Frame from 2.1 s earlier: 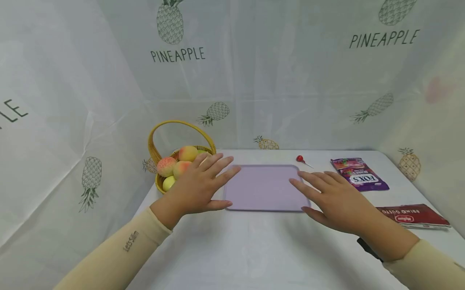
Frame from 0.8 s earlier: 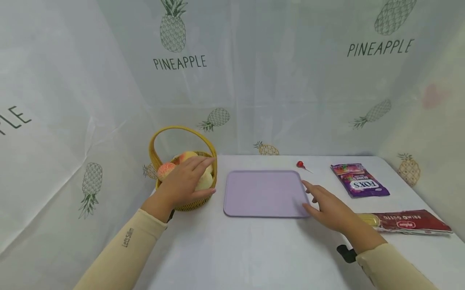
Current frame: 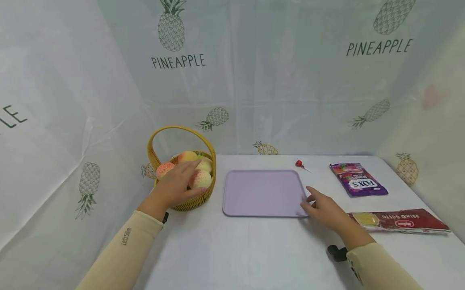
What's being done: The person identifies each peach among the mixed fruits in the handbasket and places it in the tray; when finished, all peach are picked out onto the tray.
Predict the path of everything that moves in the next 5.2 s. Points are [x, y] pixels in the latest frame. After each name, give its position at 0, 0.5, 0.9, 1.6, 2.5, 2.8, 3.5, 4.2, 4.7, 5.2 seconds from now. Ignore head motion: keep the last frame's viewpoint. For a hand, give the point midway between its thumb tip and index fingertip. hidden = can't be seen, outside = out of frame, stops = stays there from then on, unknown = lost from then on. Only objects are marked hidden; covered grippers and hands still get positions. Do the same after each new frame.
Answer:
left hand: [202, 176] [203, 177] [204, 178] [206, 180] [207, 182] [207, 182] [207, 183] [207, 182] [210, 183] [213, 184]

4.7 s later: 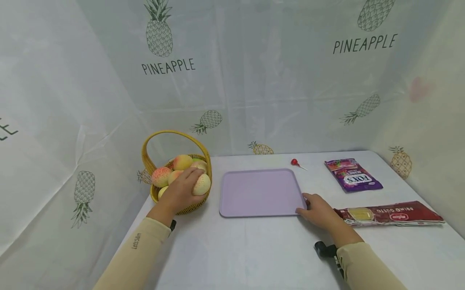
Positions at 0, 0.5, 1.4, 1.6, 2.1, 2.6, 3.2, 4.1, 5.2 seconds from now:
pale peach with speckled pink blush: [201, 184] [204, 184] [213, 183] [215, 183] [220, 182] [226, 181] [231, 182] [232, 180] [234, 179]
left hand: [204, 185] [207, 187] [217, 184] [219, 184] [225, 183] [230, 182] [235, 184] [237, 182] [239, 182]

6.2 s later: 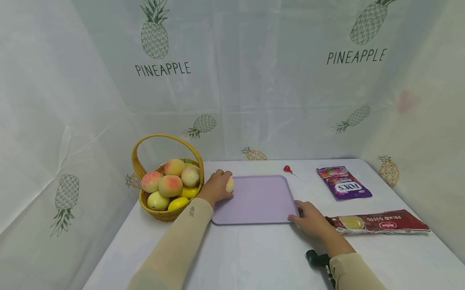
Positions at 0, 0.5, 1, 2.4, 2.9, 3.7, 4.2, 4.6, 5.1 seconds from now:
left hand: [233, 186] [236, 189] [236, 187] [240, 183] [242, 189] [234, 190] [229, 190] [221, 186] [210, 183]

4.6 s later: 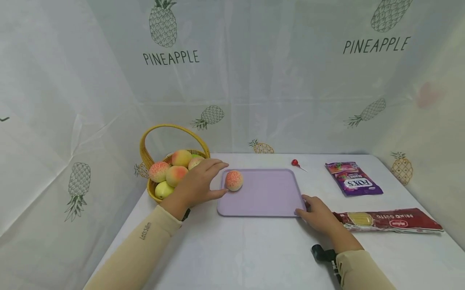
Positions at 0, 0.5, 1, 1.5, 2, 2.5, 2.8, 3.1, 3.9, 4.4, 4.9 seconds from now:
left hand: [228, 180] [217, 177] [206, 173] [198, 172] [192, 173] [190, 175] [187, 176] stops

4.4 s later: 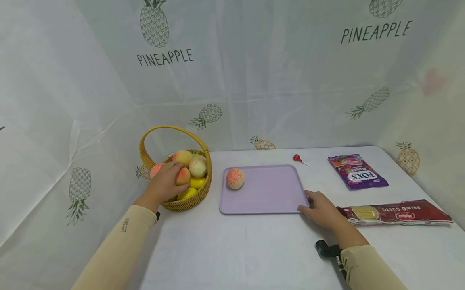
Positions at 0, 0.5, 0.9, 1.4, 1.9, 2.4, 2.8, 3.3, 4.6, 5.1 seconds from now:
yellow-orange peach with red blush: [181, 176] [181, 177] [181, 178] [181, 178] [179, 178] [176, 177] [177, 178] [183, 179] [197, 181] [203, 180]
left hand: [186, 177] [186, 178] [185, 178] [185, 179] [183, 179] [181, 179] [182, 179] [189, 181] [204, 181] [211, 180]

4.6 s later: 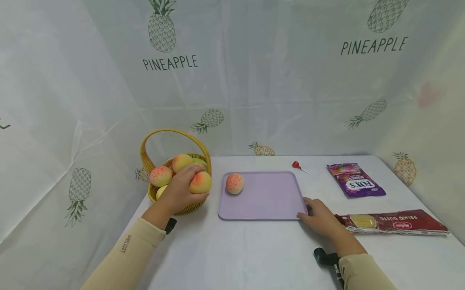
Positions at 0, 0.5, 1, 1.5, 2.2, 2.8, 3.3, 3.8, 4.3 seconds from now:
yellow-orange peach with red blush: [201, 183] [206, 182] [212, 182] [222, 185] [231, 185] [236, 186] [242, 187] [245, 186] [249, 186]
left hand: [206, 184] [212, 183] [219, 185] [229, 186] [238, 187] [244, 188] [249, 189] [253, 188] [257, 189]

